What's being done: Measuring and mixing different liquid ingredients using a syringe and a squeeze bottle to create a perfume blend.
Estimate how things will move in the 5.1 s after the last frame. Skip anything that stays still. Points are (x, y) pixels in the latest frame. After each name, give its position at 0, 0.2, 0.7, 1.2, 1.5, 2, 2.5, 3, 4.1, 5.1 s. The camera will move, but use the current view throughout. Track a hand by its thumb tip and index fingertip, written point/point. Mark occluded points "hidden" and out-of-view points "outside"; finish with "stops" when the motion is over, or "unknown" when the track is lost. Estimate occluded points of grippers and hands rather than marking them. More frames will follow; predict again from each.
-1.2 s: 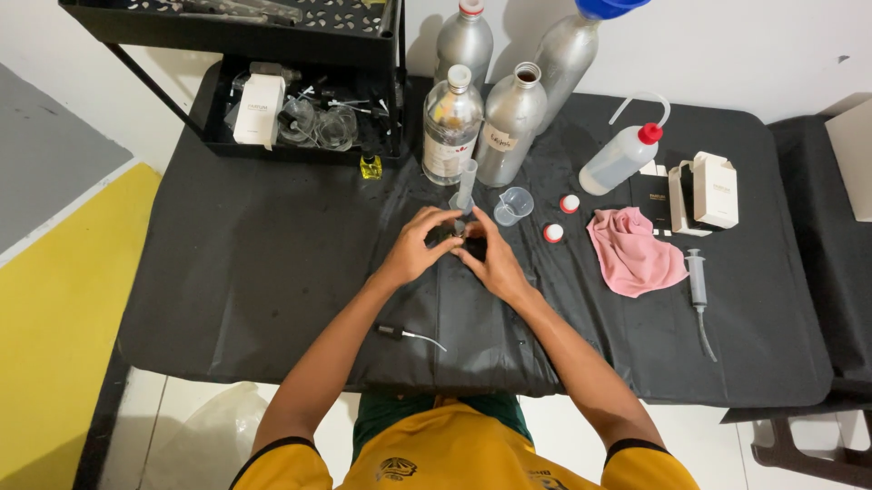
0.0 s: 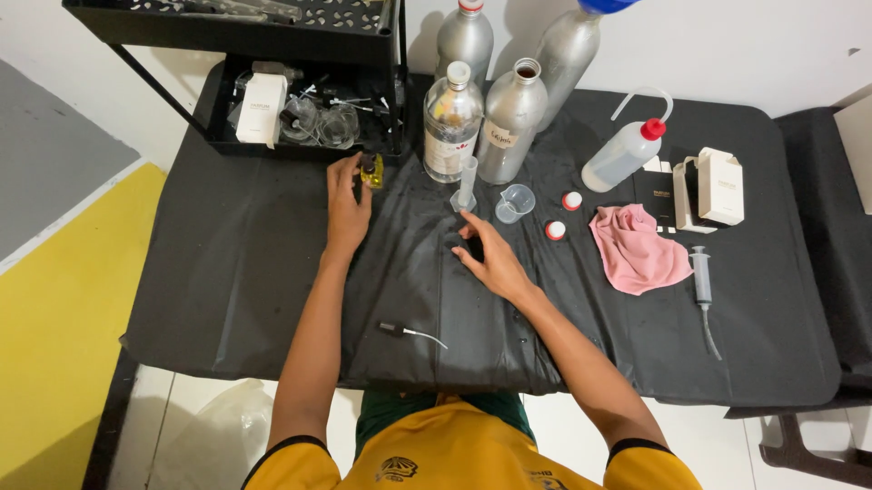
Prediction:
spray pump with white dip tube: hidden hidden hidden hidden hidden hidden (325, 81) (397, 177) (451, 230) (450, 235)
left hand: (365, 181)/(361, 152) (368, 186)/(356, 156) (367, 184)/(357, 156) (352, 182)/(343, 152) (344, 147)/(340, 124) (359, 109)/(357, 99) (313, 64)/(312, 52) (372, 169)/(368, 173) (386, 177)/(388, 181) (270, 92)/(274, 62)

